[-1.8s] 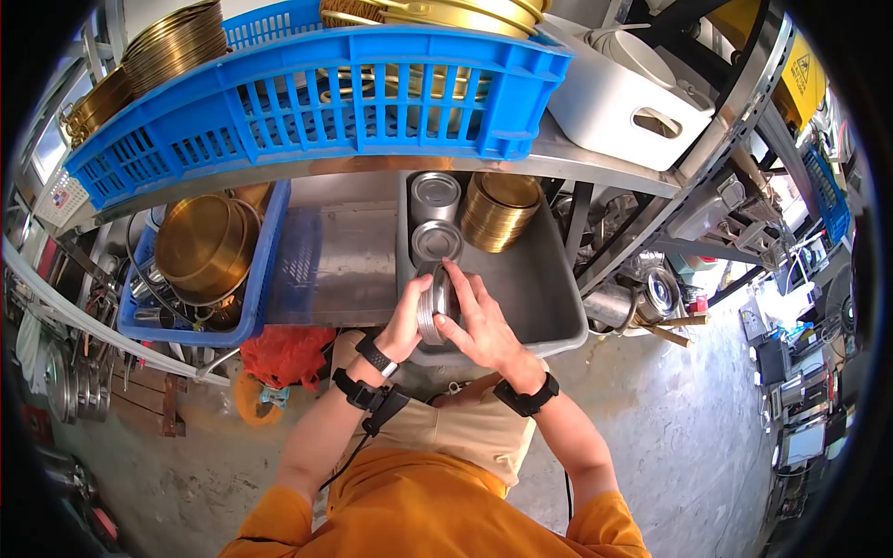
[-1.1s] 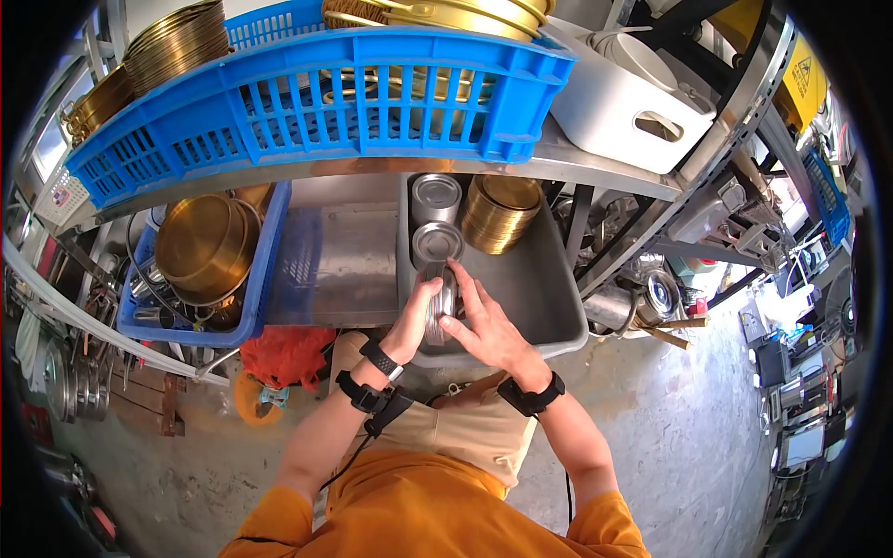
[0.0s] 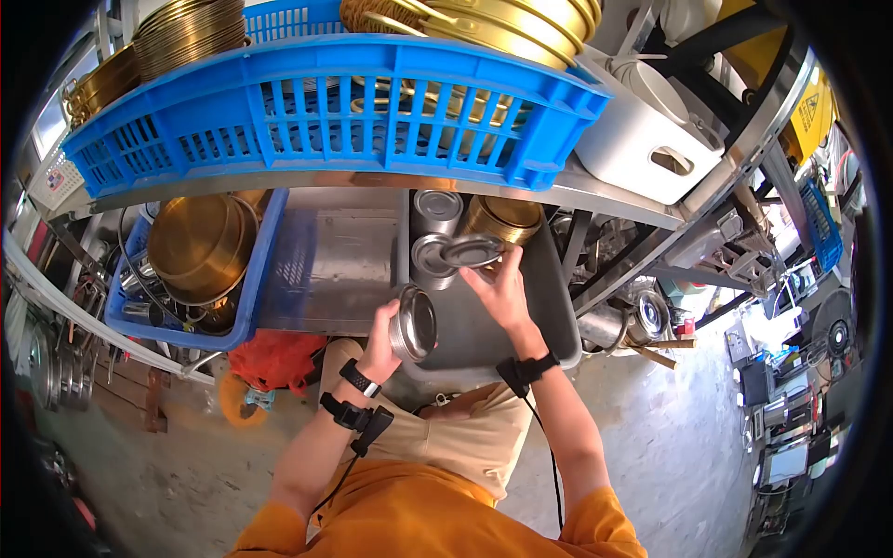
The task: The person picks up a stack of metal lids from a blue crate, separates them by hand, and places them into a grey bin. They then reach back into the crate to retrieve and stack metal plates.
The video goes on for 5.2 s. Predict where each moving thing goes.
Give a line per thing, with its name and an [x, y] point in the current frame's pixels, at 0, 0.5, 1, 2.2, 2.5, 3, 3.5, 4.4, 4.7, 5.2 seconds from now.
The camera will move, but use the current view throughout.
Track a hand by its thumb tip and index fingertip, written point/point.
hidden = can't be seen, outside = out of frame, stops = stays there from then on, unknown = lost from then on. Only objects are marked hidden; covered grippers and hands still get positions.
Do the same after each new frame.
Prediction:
silver metal lid: [472, 251] [432, 254] [432, 254] hidden hidden hidden hidden hidden hidden hidden
silver metal lid: hidden hidden hidden hidden hidden hidden hidden [453, 245] [428, 255] [428, 255]
left hand: [387, 299]/[423, 304] [384, 297]/[423, 300] [407, 305]/[425, 296] [384, 295]/[419, 298] [392, 300]/[424, 298] [391, 296]/[425, 293] [397, 301]/[430, 298] [383, 297]/[423, 302] stops
right hand: [463, 273]/[495, 243] [431, 295]/[442, 276] [415, 330]/[433, 293] [425, 292]/[438, 268] [408, 325]/[424, 287] [415, 351]/[422, 289] [410, 350]/[425, 288] [447, 268]/[476, 230] [434, 285]/[449, 254] [407, 319]/[417, 282]

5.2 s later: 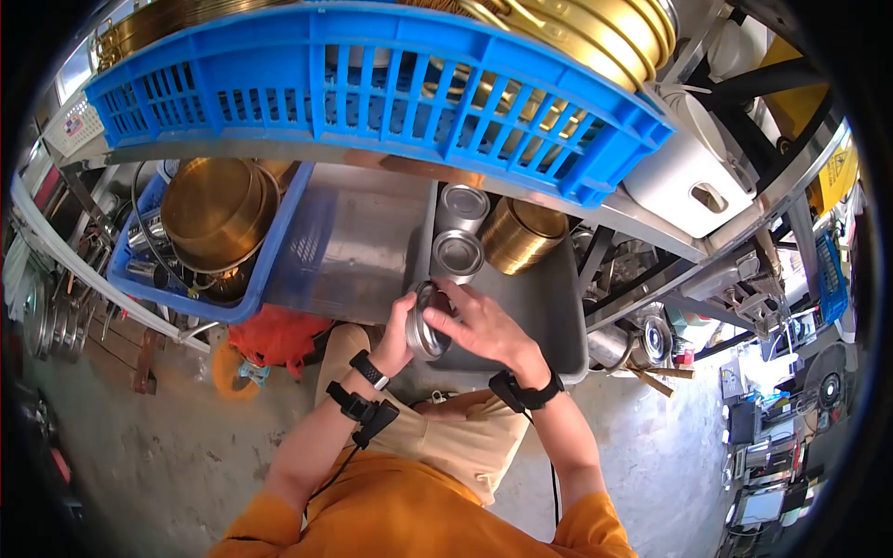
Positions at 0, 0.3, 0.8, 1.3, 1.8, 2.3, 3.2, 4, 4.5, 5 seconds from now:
silver metal lid: hidden hidden [482, 247] [459, 254] [459, 254] [459, 254] hidden hidden hidden hidden
silver metal lid: hidden hidden hidden hidden hidden hidden hidden hidden [470, 239] [456, 252]
right hand: [430, 316]/[442, 279] [434, 333]/[447, 284] [479, 262]/[505, 232] [450, 289]/[464, 272] [428, 327]/[446, 288] [442, 348]/[449, 280] [450, 301]/[457, 270] [432, 336]/[445, 291] [471, 257]/[495, 230] [454, 280]/[466, 254]

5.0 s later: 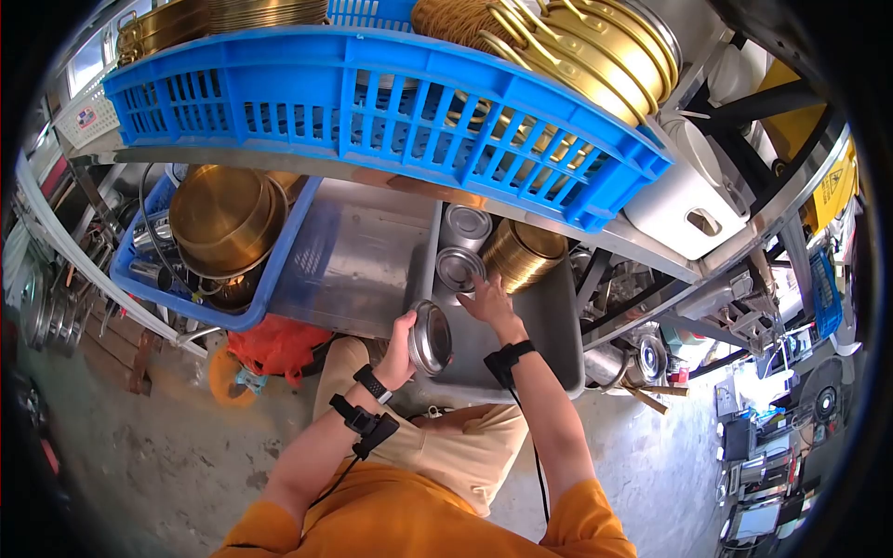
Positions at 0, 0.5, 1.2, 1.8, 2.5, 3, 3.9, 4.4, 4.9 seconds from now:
stack of silver metal lids: [430, 338] [431, 337] [435, 343] [434, 339] [434, 339] [439, 342] [444, 343] [460, 351] [438, 342]
silver metal lid: hidden hidden hidden [478, 302] [465, 272] stops
left hand: [410, 309]/[442, 322] [411, 309]/[443, 321] [419, 315]/[450, 317] [413, 312]/[448, 323] [414, 310]/[449, 318] [426, 319]/[451, 318] [435, 324]/[455, 313] [453, 322]/[479, 320] [416, 310]/[453, 321]
right hand: [456, 297]/[468, 272] [455, 301]/[473, 274] [433, 352]/[446, 305] [482, 310]/[491, 265] [435, 344]/[446, 306] [436, 354]/[453, 310] [443, 365]/[459, 311] [459, 378]/[476, 315] [484, 339]/[511, 282]

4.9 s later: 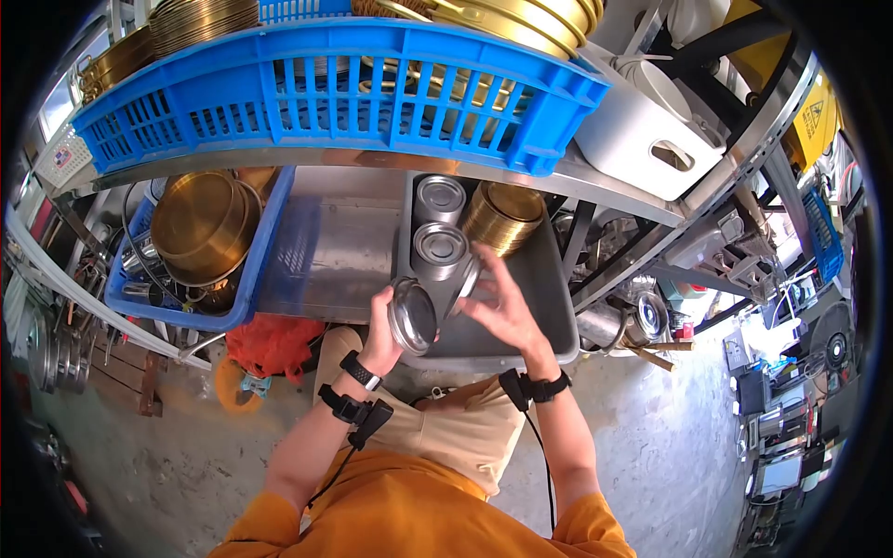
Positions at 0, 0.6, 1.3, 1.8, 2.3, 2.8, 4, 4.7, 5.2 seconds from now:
silver metal lid: [465, 283] [430, 241] [430, 241] [430, 241] hidden hidden hidden hidden hidden
silver metal lid: hidden hidden hidden [431, 300] [431, 242] [431, 242] hidden hidden hidden
left hand: [386, 285]/[427, 292] [381, 291]/[415, 291] [386, 292]/[422, 294] [373, 290]/[413, 290] [377, 291]/[413, 293] [387, 292]/[424, 295] [377, 288]/[420, 294] [399, 298]/[428, 295] [382, 290]/[421, 295]
right hand: [457, 306]/[479, 245] [444, 281]/[455, 249] [399, 327]/[413, 283] [430, 308]/[440, 256] [443, 278]/[463, 243] [402, 326]/[418, 285] [416, 296]/[426, 266] [411, 330]/[422, 287] [445, 285]/[460, 227]

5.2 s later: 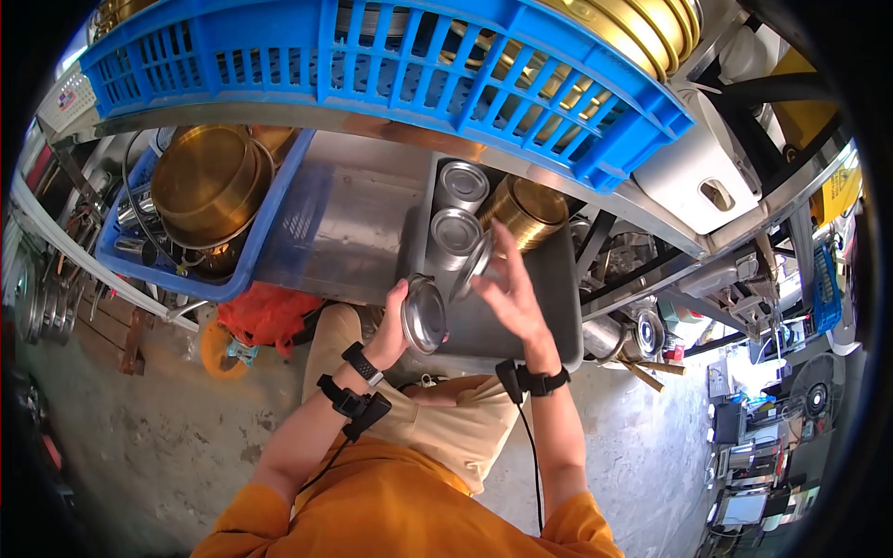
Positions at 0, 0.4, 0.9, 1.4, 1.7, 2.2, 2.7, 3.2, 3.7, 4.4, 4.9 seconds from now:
silver metal lid: [473, 265] [456, 232] [456, 232] [456, 232] [456, 232] hidden hidden hidden hidden hidden hidden
silver metal lid: hidden hidden hidden hidden [465, 270] [457, 230] [457, 230] [457, 230] hidden hidden hidden
silver metal lid: hidden hidden hidden hidden hidden hidden hidden [476, 250] [457, 231] stops
left hand: [400, 278]/[438, 288] [395, 277]/[432, 285] [411, 283]/[442, 292] [410, 280]/[451, 283] [402, 278]/[439, 288] [402, 280]/[433, 286] [408, 281]/[440, 286] [402, 279]/[425, 283] [409, 280]/[431, 286] [421, 289]/[436, 296] outside
right hand: [470, 283]/[493, 224] [451, 278]/[471, 245] [422, 325]/[439, 281] [433, 332]/[442, 277] [460, 281]/[480, 231] [462, 270]/[485, 239] [418, 314]/[433, 275] [468, 258]/[492, 233] [465, 278]/[481, 247] [465, 285]/[477, 254] [504, 335]/[512, 319]

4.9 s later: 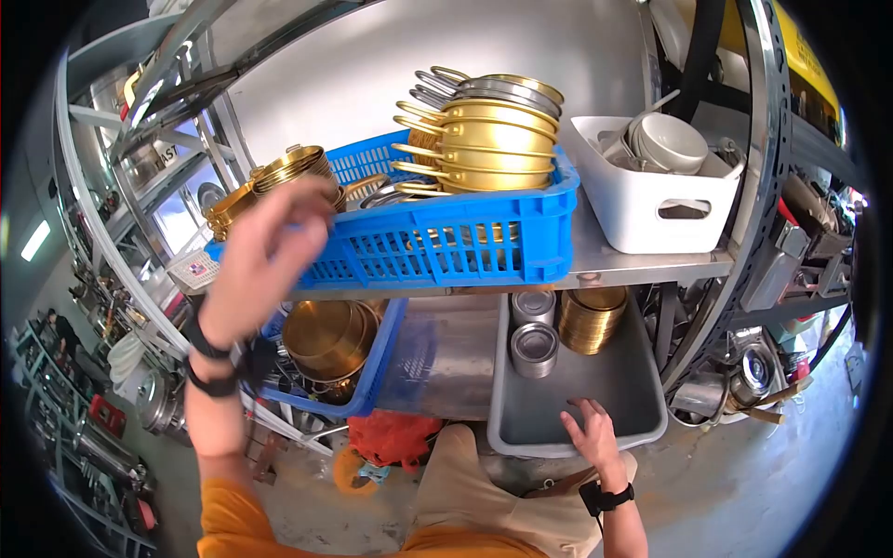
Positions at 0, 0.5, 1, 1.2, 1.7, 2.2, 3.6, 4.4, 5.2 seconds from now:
stack of small metal plates: hidden hidden hidden hidden hidden [313, 83] [512, 398] [497, 389] [497, 391]
left hand: [321, 232]/[328, 194] [382, 176]/[384, 154] [403, 196]/[406, 173] [389, 197]/[392, 178] [386, 186]/[404, 150] [336, 94]/[310, 34] [512, 406]/[505, 362] [478, 388]/[501, 384] [488, 389]/[491, 364]
right hand: [564, 417]/[573, 403] [563, 420]/[578, 406] [559, 419]/[578, 404] [558, 420]/[577, 405] [559, 421]/[578, 407] [559, 423]/[575, 411] [520, 379]/[524, 372] [540, 367]/[554, 343] [522, 376]/[526, 361]

